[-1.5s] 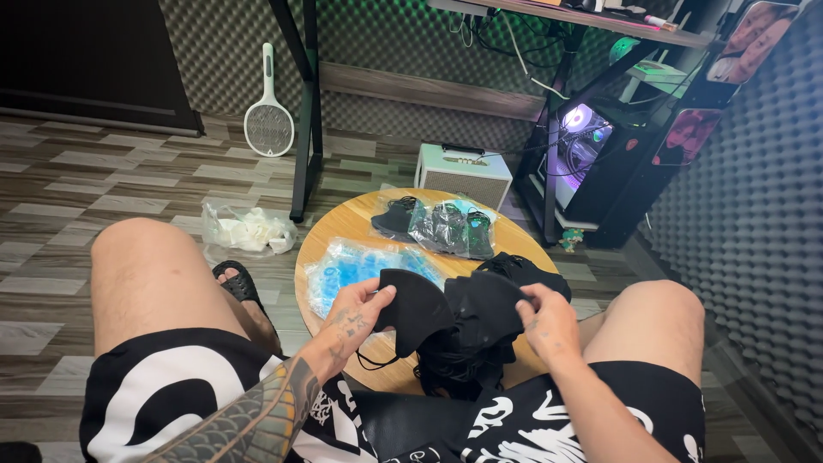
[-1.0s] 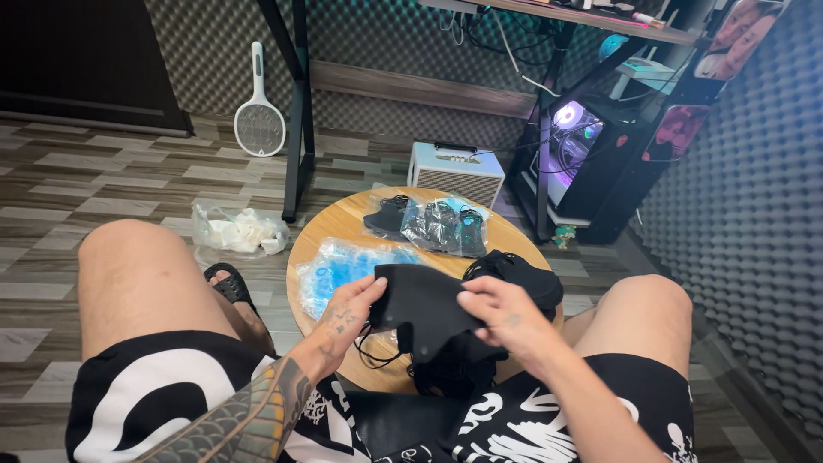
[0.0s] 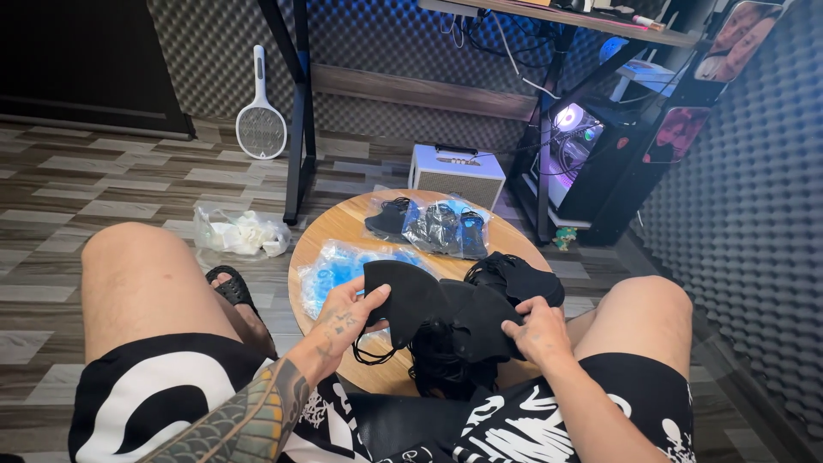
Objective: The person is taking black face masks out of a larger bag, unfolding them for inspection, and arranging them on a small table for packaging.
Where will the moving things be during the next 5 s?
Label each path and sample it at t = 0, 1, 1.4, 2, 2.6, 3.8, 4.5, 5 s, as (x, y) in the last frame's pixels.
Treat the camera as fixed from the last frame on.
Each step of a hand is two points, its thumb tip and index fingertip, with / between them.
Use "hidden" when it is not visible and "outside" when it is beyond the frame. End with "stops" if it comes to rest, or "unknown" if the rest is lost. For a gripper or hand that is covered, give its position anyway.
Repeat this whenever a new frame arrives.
black face mask: (481, 316) (429, 306) (425, 307) (418, 304) hidden hidden hidden hidden
black face mask: hidden hidden hidden hidden (465, 317) (486, 273) (419, 304) (418, 305)
left hand: (390, 286)/(392, 275) (409, 294)/(412, 287) (416, 291)/(421, 284) (408, 290)/(416, 286) (409, 299)/(412, 305) (401, 293)/(404, 302) (414, 314)/(423, 308) (406, 289)/(420, 297)
right hand: (508, 324)/(520, 311) (445, 281)/(447, 275) (441, 284)/(437, 280) (441, 291)/(440, 285) (487, 319)/(504, 306) (522, 279)/(516, 274) (449, 294)/(454, 287) (446, 296)/(452, 310)

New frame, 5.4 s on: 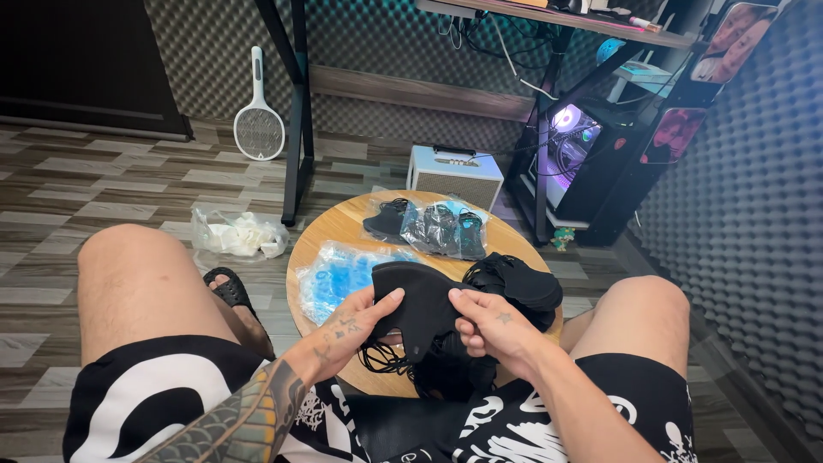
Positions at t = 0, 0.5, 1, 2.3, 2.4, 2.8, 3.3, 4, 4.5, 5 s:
stack of black face masks: (415, 302) (418, 307) (419, 309) (393, 285) stops
black face mask: hidden hidden hidden (465, 309) (466, 309) (480, 303) (492, 293) (494, 284) stops
left hand: (403, 288)/(418, 299) (387, 262)/(399, 254) (388, 264)/(398, 255) (395, 291)/(391, 298) stops
right hand: (448, 289)/(459, 309) (456, 301)/(446, 308) (453, 307)/(448, 323) (478, 328)/(499, 302) (484, 323)/(504, 302) (492, 316)/(513, 300) (507, 302)/(518, 298) (513, 291)/(520, 289) stops

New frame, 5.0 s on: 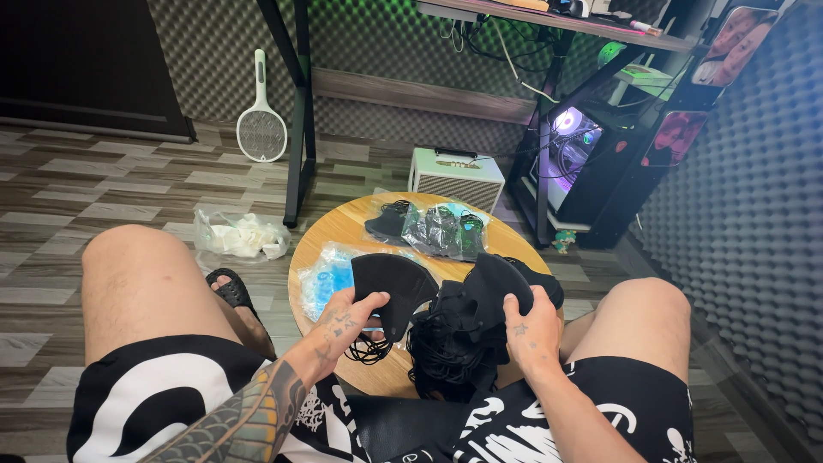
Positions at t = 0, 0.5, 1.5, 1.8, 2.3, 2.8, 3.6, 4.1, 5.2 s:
stack of black face masks: (393, 288) (394, 288) (395, 288) (391, 296) (407, 300) (419, 302) (415, 299) (388, 287) (390, 285)
black face mask: (496, 287) (497, 287) (487, 264) (421, 296) (421, 300) (420, 302) hidden hidden hidden
black face mask: hidden hidden hidden hidden hidden hidden hidden (467, 312) (489, 300)
left hand: (392, 294)/(393, 300) (392, 294)/(393, 300) (400, 289)/(401, 297) (416, 299)/(415, 309) (396, 272)/(421, 302) (410, 279)/(416, 294) (411, 302)/(414, 313) (388, 287)/(387, 297) (391, 285)/(389, 294)
right hand: (517, 294)/(523, 292) (515, 294)/(519, 293) (511, 272)/(496, 273) (452, 284)/(444, 283) (443, 294)/(455, 288) (440, 295)/(438, 303) (439, 284)/(435, 298) (480, 328)/(499, 309) (519, 298)/(520, 295)

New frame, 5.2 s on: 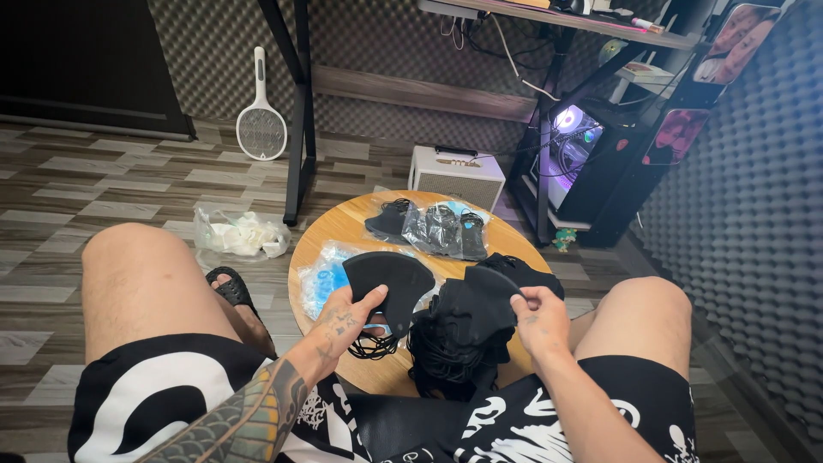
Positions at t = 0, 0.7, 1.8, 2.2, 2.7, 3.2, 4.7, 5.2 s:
stack of black face masks: (390, 284) (389, 292) (406, 296) (416, 297) (420, 299) (399, 292) (389, 295) (413, 304)
black face mask: (489, 300) (413, 297) (415, 298) (418, 298) hidden hidden hidden hidden
black face mask: hidden hidden hidden hidden hidden (466, 312) (428, 305) (425, 305)
left hand: (390, 285)/(389, 293) (410, 299)/(406, 311) (409, 287)/(412, 306) (412, 289)/(414, 308) (421, 298)/(422, 317) (402, 285)/(403, 302) (415, 294)/(411, 311) (395, 257)/(424, 299)
right hand: (519, 297)/(520, 294) (445, 286)/(446, 278) (452, 289)/(456, 284) (450, 268)/(441, 286) (466, 282)/(458, 301) (478, 314)/(495, 305) (463, 289)/(466, 288) (458, 290)/(459, 288)

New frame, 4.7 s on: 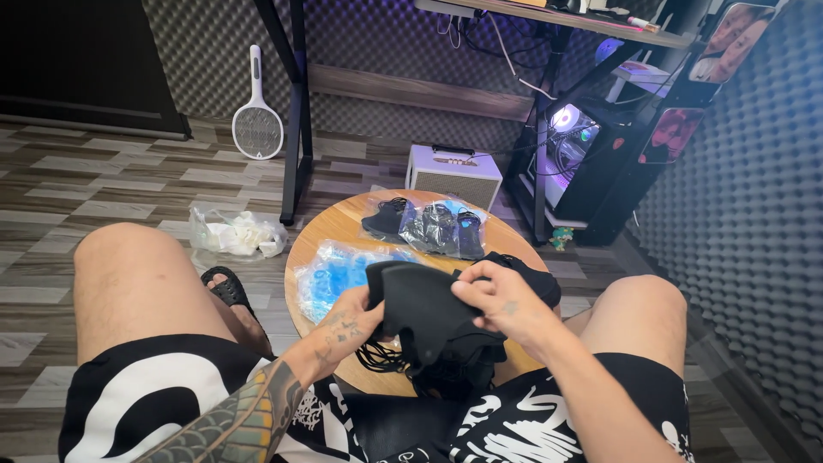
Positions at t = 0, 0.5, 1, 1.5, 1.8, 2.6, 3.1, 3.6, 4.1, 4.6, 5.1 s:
stack of black face masks: (386, 293) (409, 302) (416, 304) (414, 309) (413, 312) (414, 308) (391, 290) (390, 291) (393, 304) (406, 305) (396, 293)
black face mask: hidden hidden hidden hidden hidden hidden (469, 303) (493, 272) (412, 304) (417, 305) hidden
left hand: (411, 292)/(408, 310) (392, 256)/(420, 297) (415, 292)/(415, 313) (384, 253)/(398, 250) (382, 257)/(397, 259) (416, 298)/(414, 317) (397, 283)/(395, 294) (395, 285)/(390, 293) (415, 302)/(408, 311) (404, 265)/(423, 308) (401, 281)/(399, 298)
right hand: (460, 287)/(462, 286) (454, 288)/(456, 286) (440, 292)/(442, 286) (443, 304)/(436, 305) (444, 307)/(440, 312) (443, 293)/(441, 301) (484, 326)/(505, 309) (518, 285)/(520, 284) (451, 285)/(446, 288) (451, 295)/(447, 290) (480, 300)/(494, 298)

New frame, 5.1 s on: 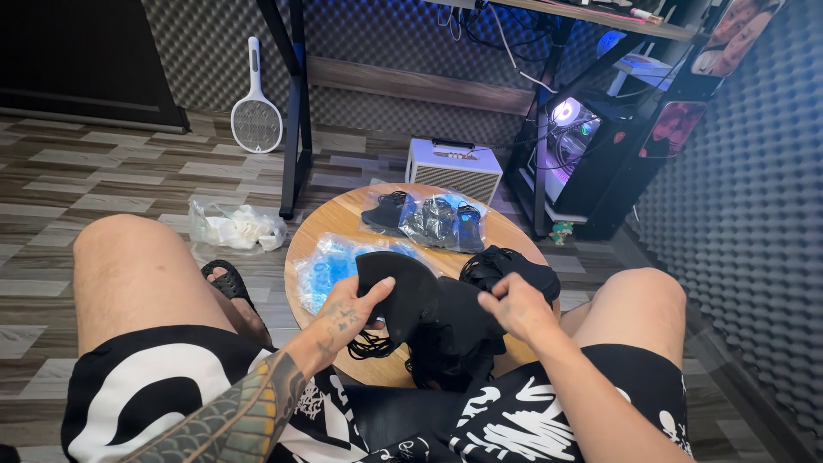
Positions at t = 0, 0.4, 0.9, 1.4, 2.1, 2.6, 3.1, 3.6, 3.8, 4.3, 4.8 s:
stack of black face masks: (399, 288) (398, 289) (398, 288) (397, 290) (400, 301) (412, 301) (418, 301) (403, 290) (403, 289) (400, 287) (395, 286)
black face mask: (463, 311) (466, 311) (477, 299) (509, 248) (415, 298) (419, 301) (420, 301) hidden hidden hidden hidden
black face mask: hidden hidden hidden hidden hidden hidden hidden (462, 312) (462, 311) (471, 306) (493, 231)
left hand: (404, 276)/(401, 293) (399, 277)/(398, 292) (399, 279)/(399, 292) (398, 278)/(399, 294) (416, 295)/(414, 305) (414, 276)/(419, 301) (425, 291)/(420, 310) (412, 287)/(404, 305) (408, 286)/(402, 304) (405, 286)/(399, 302) (399, 283)/(395, 296)
right hand: (482, 296)/(496, 294) (488, 318)/(503, 311) (504, 306)/(510, 305) (536, 263)/(532, 263) (451, 286)/(451, 284) (453, 287)/(455, 284) (452, 290)/(447, 291) (479, 316)/(499, 304) (479, 324)/(500, 308) (500, 304)/(506, 304) (525, 248)/(518, 244)

